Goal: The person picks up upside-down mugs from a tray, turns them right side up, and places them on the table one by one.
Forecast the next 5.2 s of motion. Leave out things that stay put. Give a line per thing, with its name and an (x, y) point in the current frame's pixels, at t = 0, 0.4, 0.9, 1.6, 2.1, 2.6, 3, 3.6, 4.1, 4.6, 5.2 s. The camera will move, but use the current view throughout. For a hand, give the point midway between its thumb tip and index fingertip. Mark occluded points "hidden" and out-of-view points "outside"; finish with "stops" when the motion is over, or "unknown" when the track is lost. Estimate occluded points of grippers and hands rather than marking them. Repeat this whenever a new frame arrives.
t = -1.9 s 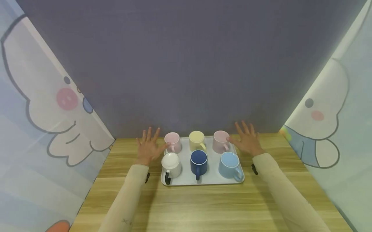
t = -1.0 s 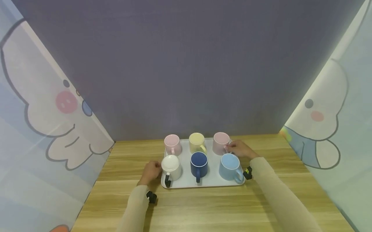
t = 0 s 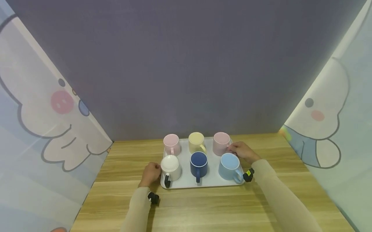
pink mug: (221, 144) (222, 142) (223, 138) (222, 131) (221, 130) (220, 131) (212, 132) (202, 137) (198, 136) (168, 132) (150, 139)
left hand: (159, 173) (158, 174) (158, 173) (158, 173) (158, 173) (156, 160) (186, 152) (197, 151) (191, 150) (164, 145) (148, 148)
right hand: (230, 151) (233, 150) (234, 145) (233, 141) (233, 141) (230, 142) (222, 145) (212, 150) (210, 152) (243, 153) (242, 169)

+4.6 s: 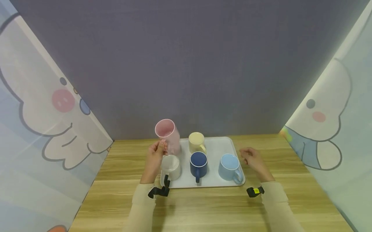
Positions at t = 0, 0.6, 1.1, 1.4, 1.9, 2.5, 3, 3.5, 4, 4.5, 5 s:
pink mug: (167, 132) (150, 139) (152, 142) stops
pink mug: (174, 148) (174, 148) (174, 148) (174, 148) (174, 148) (174, 148) (172, 144) (172, 144) (171, 139) (171, 135) (174, 133)
left hand: (164, 145) (148, 148) (150, 150) (150, 150) (152, 148) (170, 156) (171, 156) (167, 151) (165, 146) (165, 141) (167, 139)
right hand: (243, 153) (242, 169) stops

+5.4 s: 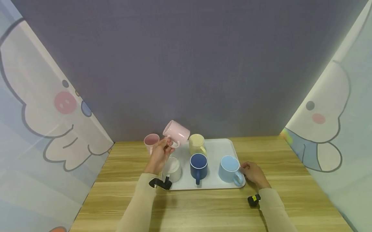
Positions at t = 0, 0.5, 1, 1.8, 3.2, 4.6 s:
pink mug: (176, 132) (177, 132) (178, 134) (192, 136) (214, 134) (244, 141)
left hand: (166, 141) (166, 142) (169, 144) (184, 149) (167, 151) (158, 172)
right hand: (243, 171) (244, 172) (247, 162) (201, 149) (221, 150) (249, 150)

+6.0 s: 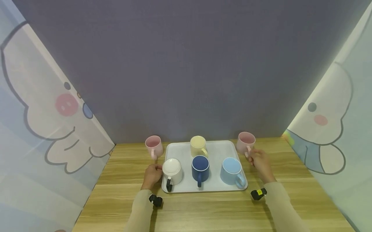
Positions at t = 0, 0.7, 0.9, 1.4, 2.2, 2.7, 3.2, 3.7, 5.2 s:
light blue mug: (231, 171) (231, 171) (231, 171) (229, 167) (227, 161) (226, 148) (223, 145) (221, 141) (216, 138)
left hand: (160, 173) (159, 174) (159, 174) (160, 174) (160, 174) (160, 174) (160, 173) (160, 173) (170, 154)
right hand: (252, 154) (242, 179) (241, 183) (239, 178) (238, 169) (236, 158) (234, 154) (235, 150) (228, 150)

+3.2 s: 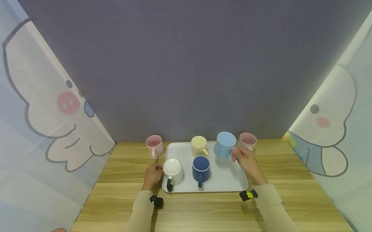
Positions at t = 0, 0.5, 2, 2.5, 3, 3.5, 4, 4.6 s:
light blue mug: (225, 145) (223, 141) (218, 137) (211, 139) (208, 140) (204, 139) (172, 138) (143, 145)
left hand: (160, 173) (160, 173) (171, 154) (206, 155) (204, 155) (202, 154) (172, 153) (141, 158)
right hand: (235, 154) (236, 150) (229, 151) (223, 153) (220, 155) (212, 156) (241, 165) (244, 172)

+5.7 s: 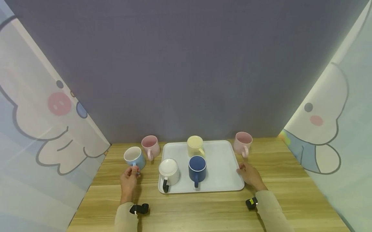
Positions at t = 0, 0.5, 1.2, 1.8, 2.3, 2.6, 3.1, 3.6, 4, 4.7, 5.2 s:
white mug with black handle: (169, 171) (169, 171) (169, 171) (169, 171) (171, 167) (172, 165) (173, 155) (175, 149) (175, 148) (185, 147) (184, 145)
left hand: (134, 170) (133, 169) (159, 179) (167, 186) (167, 179) (168, 176) (170, 165) (171, 159) (171, 158) (175, 159) (175, 158)

